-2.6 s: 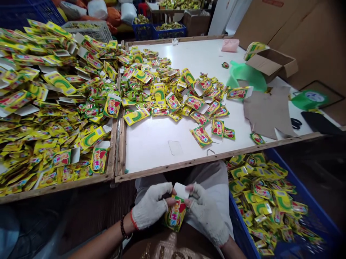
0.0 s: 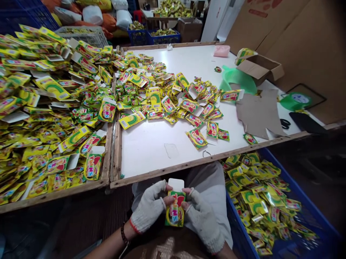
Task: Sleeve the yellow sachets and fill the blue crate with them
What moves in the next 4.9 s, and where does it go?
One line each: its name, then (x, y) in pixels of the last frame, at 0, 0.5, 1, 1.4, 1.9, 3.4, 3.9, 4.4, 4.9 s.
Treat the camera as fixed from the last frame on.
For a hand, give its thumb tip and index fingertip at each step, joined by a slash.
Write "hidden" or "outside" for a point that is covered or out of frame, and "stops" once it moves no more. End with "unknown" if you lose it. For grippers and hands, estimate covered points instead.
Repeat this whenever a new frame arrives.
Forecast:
yellow printed sachet sleeve: (175, 208) (175, 216) (175, 218) (173, 224) (174, 219) (181, 223) hidden hidden hidden
yellow printed sachet sleeve: (94, 165) (94, 165) (94, 165) (94, 165) (94, 165) (94, 165) (94, 165) (87, 164) (180, 212)
left hand: (174, 198)/(171, 192) (174, 206)/(172, 190) (172, 210)/(174, 200) (173, 211)/(174, 210) (175, 211)/(172, 198) (180, 214)/(179, 202) (139, 175)/(143, 172) (86, 160)/(74, 151) (176, 205)/(175, 197)
right hand: (183, 202)/(181, 193) (182, 198)/(175, 199) (181, 209)/(172, 205) (178, 214)/(172, 208) (178, 200)/(175, 200) (188, 206)/(183, 208) unknown

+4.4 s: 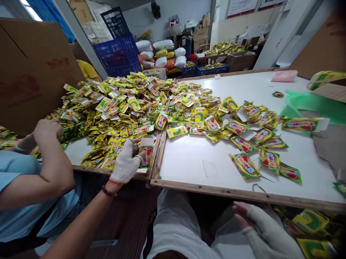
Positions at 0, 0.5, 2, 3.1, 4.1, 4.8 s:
yellow printed sachet sleeve: (145, 155) (215, 244) outside hidden hidden hidden
yellow printed sachet sleeve: hidden hidden (163, 145) (170, 140) (224, 249) (225, 252)
left hand: (147, 151)/(141, 142) (213, 230)/(211, 222) (216, 258)/(216, 231) (169, 149)/(168, 140) (219, 235)/(218, 236) (216, 238)/(221, 235)
right hand: (236, 218)/(236, 205) (226, 234)/(220, 222) (223, 242)/(209, 236) (263, 223)/(259, 210) (232, 241)/(228, 234) (232, 247)/(218, 235)

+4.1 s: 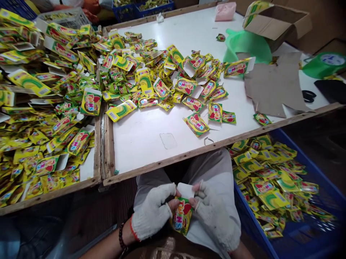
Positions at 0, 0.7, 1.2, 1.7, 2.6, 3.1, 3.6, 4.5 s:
yellow printed sachet sleeve: (182, 213) (183, 216) (175, 215) (180, 217) (184, 219) (183, 212) (180, 207) (184, 197)
left hand: (179, 201)/(180, 200) (178, 203)/(182, 197) (176, 202)/(174, 190) (178, 207)/(181, 195) (181, 211)/(186, 195) (182, 200)/(179, 184) (187, 213)/(185, 208) (190, 193)/(187, 194)
right hand: (191, 197)/(188, 192) (189, 205)/(179, 200) (184, 200)/(181, 192) (187, 197)/(185, 205) (194, 209)/(186, 212) (189, 201)/(189, 196) (198, 199)/(194, 196) (198, 194)/(189, 180)

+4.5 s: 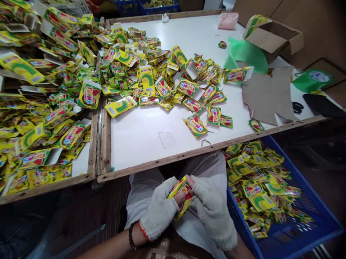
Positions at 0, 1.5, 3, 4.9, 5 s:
yellow printed sachet sleeve: (72, 135) (83, 127) (156, 149) hidden hidden
yellow printed sachet sleeve: hidden hidden (50, 138) (57, 132) (88, 138)
left hand: (187, 192)/(184, 193) (99, 131)/(102, 119) (150, 141)/(153, 141) (62, 136)/(56, 123) (87, 141)/(86, 125)
right hand: (195, 193)/(188, 179) (168, 157)/(164, 145) (160, 139)/(154, 138) (168, 148)/(164, 141) (150, 148)/(146, 139)

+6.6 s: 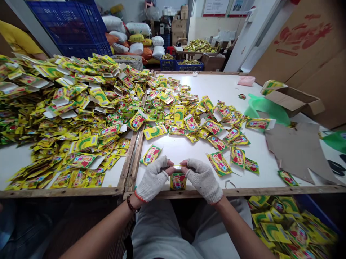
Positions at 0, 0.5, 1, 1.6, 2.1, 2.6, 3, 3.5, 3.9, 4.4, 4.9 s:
yellow printed sachet sleeve: (151, 155) (151, 155) (151, 155) (154, 153) (179, 176) (169, 182) (175, 177) (170, 180) (179, 180) stops
left hand: (174, 169)/(174, 165) (174, 171)/(176, 171) (173, 179)/(179, 181) (155, 156)/(153, 147) (175, 173)/(172, 164) (166, 185)/(167, 174) (172, 176)/(172, 169) (171, 177)/(164, 161) (174, 174)/(176, 168) (175, 172)/(178, 164) (177, 173)/(182, 174)
right hand: (184, 168)/(180, 166) (184, 170)/(181, 169) (187, 179)/(180, 175) unknown

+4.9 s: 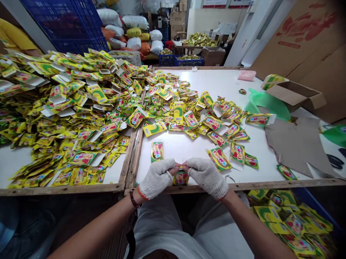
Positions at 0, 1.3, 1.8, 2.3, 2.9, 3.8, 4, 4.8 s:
yellow printed sachet sleeve: (181, 175) (195, 172) (189, 174) (191, 173) (194, 174) (199, 173) (185, 175) (260, 195)
left hand: (177, 169)/(182, 170) (184, 183)/(193, 178) (180, 171)/(187, 165) (192, 182)/(185, 155) (197, 185)/(202, 162) (189, 177)/(197, 158) (176, 177)/(185, 161) (167, 151)/(157, 142)
right hand: (184, 167)/(180, 168) (202, 175)/(201, 164) (207, 171)/(203, 161) (199, 172)/(194, 166) (207, 181)/(198, 178) (205, 174)/(200, 168) (198, 184)/(189, 171) (247, 180)/(247, 173)

